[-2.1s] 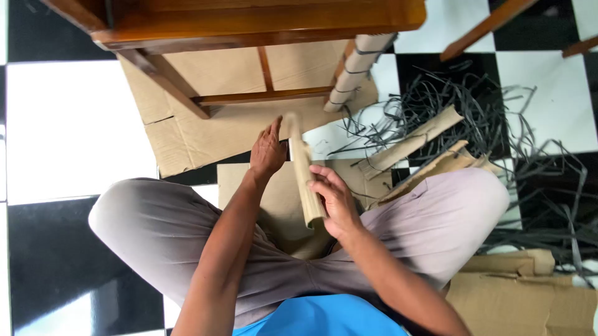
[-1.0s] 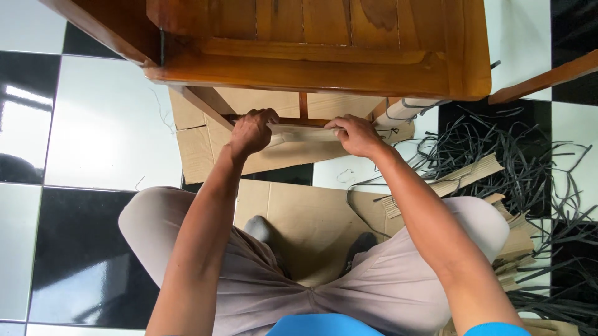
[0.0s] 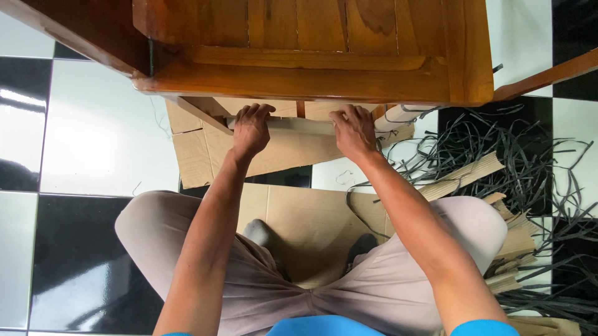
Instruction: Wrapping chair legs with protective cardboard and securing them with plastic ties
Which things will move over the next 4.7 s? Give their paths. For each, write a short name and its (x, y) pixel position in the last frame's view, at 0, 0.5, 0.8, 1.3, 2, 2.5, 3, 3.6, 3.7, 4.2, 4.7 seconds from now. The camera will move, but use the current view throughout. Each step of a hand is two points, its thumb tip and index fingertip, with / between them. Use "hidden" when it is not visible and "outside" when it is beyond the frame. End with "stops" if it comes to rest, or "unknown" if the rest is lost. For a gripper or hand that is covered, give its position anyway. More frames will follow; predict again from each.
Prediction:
black plastic tie: (352, 208) (352, 208) (352, 208) (352, 208) (352, 208) (351, 211) (352, 197) (326, 174) (316, 175) (326, 180) (338, 182)
left hand: (263, 119)/(274, 112) (279, 133)/(274, 115) (275, 127)/(273, 118) (276, 133)/(272, 125) (309, 152)/(314, 143) (313, 174)/(317, 173) (310, 185)/(314, 183) (319, 169)/(316, 171) (315, 169)/(315, 170) (321, 189)/(321, 187) (321, 199)/(323, 199)
right hand: (337, 122)/(332, 118) (333, 126)/(326, 119) (332, 126)/(325, 116) (334, 134)/(326, 121) (356, 183)/(349, 174) (355, 203)/(356, 206) (356, 180)/(362, 170) (322, 184)/(318, 184) (312, 192)/(309, 195) (330, 167)/(328, 164) (338, 161)/(346, 157)

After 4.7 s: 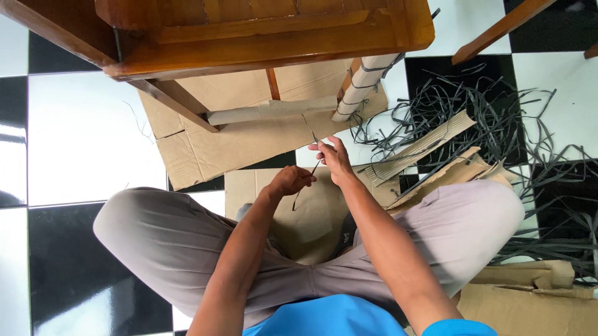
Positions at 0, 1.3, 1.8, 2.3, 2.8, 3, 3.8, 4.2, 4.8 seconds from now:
black plastic tie: (319, 159) (322, 146) (319, 151) (322, 151) (327, 114) (324, 110) (324, 112) (327, 124) (323, 120)
left hand: (309, 181)/(311, 181) (313, 126)/(316, 117) (320, 120)/(317, 121) (322, 120)/(321, 119) (321, 120)/(321, 118) (325, 123)/(322, 121) (323, 122)/(320, 121) (322, 124)/(323, 118) (322, 119)/(318, 119)
right hand: (320, 142)/(328, 138) (326, 131)/(324, 127) (323, 126)/(325, 129) (326, 124)/(324, 127) (331, 119)/(326, 123) (328, 108)/(322, 114) (336, 112)/(324, 117) (323, 130)/(328, 124) (318, 128)/(322, 130)

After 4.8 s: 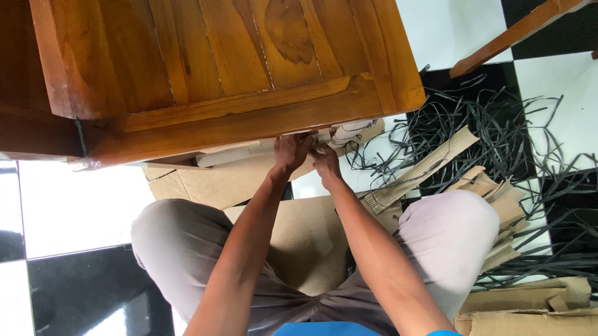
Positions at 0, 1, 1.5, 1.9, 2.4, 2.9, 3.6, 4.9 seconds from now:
left hand: (314, 138)/(311, 137) (313, 142)/(315, 139) (312, 144)/(314, 140) (315, 143)/(317, 140) (313, 141)/(317, 138) (314, 149)/(316, 144) (310, 132)/(307, 134) (306, 124)/(308, 132)
right hand: (311, 146)/(315, 147) (313, 155)/(313, 153) (319, 151)/(312, 146) (321, 146)/(329, 146) (315, 149)/(314, 148) (319, 144)/(322, 149) (320, 145)/(319, 149) (315, 157)/(312, 153)

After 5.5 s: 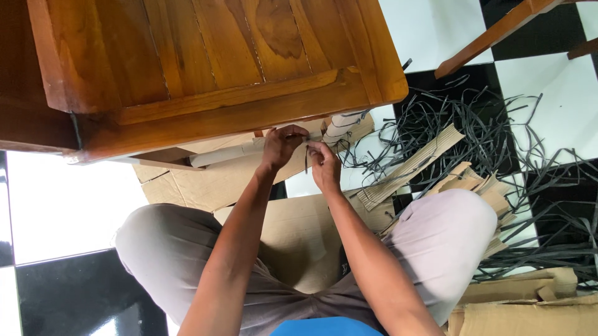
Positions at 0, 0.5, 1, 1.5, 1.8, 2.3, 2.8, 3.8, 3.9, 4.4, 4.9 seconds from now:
left hand: (301, 142)/(308, 134) (309, 139)/(308, 136) (307, 142)/(309, 138) (305, 142)/(309, 139) (304, 142)/(308, 138) (304, 141)/(307, 137) (307, 139)/(305, 133) (302, 134)/(302, 136) (301, 133)/(300, 134) (302, 130)/(299, 133) (304, 128)/(301, 122)
right hand: (314, 154)/(305, 144) (309, 147)/(306, 146) (311, 145)/(307, 145) (313, 142)/(314, 141) (314, 142)/(317, 142) (311, 145)/(309, 139) (308, 146)/(306, 143) (307, 149)/(308, 144) (310, 151)/(311, 147) (306, 160)/(308, 162) (312, 170)/(314, 172)

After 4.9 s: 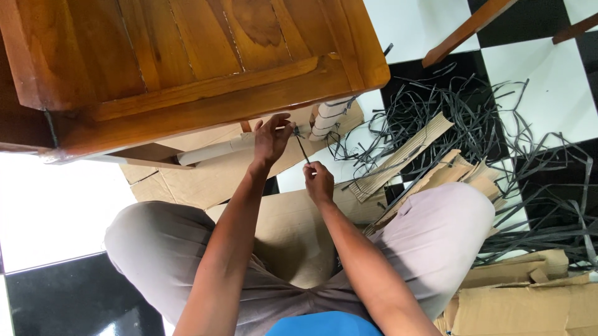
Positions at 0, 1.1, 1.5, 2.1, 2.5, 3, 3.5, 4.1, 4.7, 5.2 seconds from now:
black plastic tie: (298, 137) (298, 124) stops
black plastic tie: hidden (314, 169) (286, 181) (287, 174) (289, 160) (288, 153) (285, 156) (279, 149) (275, 141) (270, 126)
left hand: (295, 124)/(291, 119) (296, 165)/(294, 158) (284, 164)/(285, 164) (294, 174)/(296, 181) (297, 174)/(296, 171) (259, 130)/(262, 118) (271, 133)/(269, 130) (271, 127)/(269, 131) (271, 123)/(266, 121) (268, 128)/(267, 125)
right hand: (305, 166)/(307, 168) (309, 166)/(306, 158) (287, 191)/(288, 194) (281, 166)/(281, 157) (287, 156)/(289, 147) (286, 153)/(289, 147) (280, 144)/(283, 138) (276, 140)/(277, 135) (273, 148)/(274, 147) (274, 124)/(273, 129)

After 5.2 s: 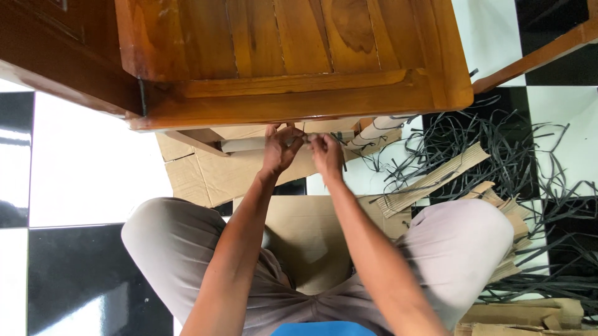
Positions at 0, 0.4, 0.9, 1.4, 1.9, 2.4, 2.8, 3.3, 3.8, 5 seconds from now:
left hand: (305, 141)/(305, 137) (309, 144)/(309, 138) (308, 142)/(308, 136) (305, 141)/(305, 136) (308, 140)/(305, 135) (307, 138)/(304, 136) (308, 141)/(308, 135) (308, 144)/(309, 138) (306, 145)/(307, 141) (303, 154)/(303, 147)
right hand: (311, 137)/(308, 141) (313, 127)/(308, 132) (335, 131)/(325, 135) (314, 148)/(316, 143) (306, 146)/(319, 143) (303, 148)/(305, 150) (304, 153)/(303, 148) (307, 153)/(306, 154) (310, 144)/(311, 144) (309, 147)/(311, 148)

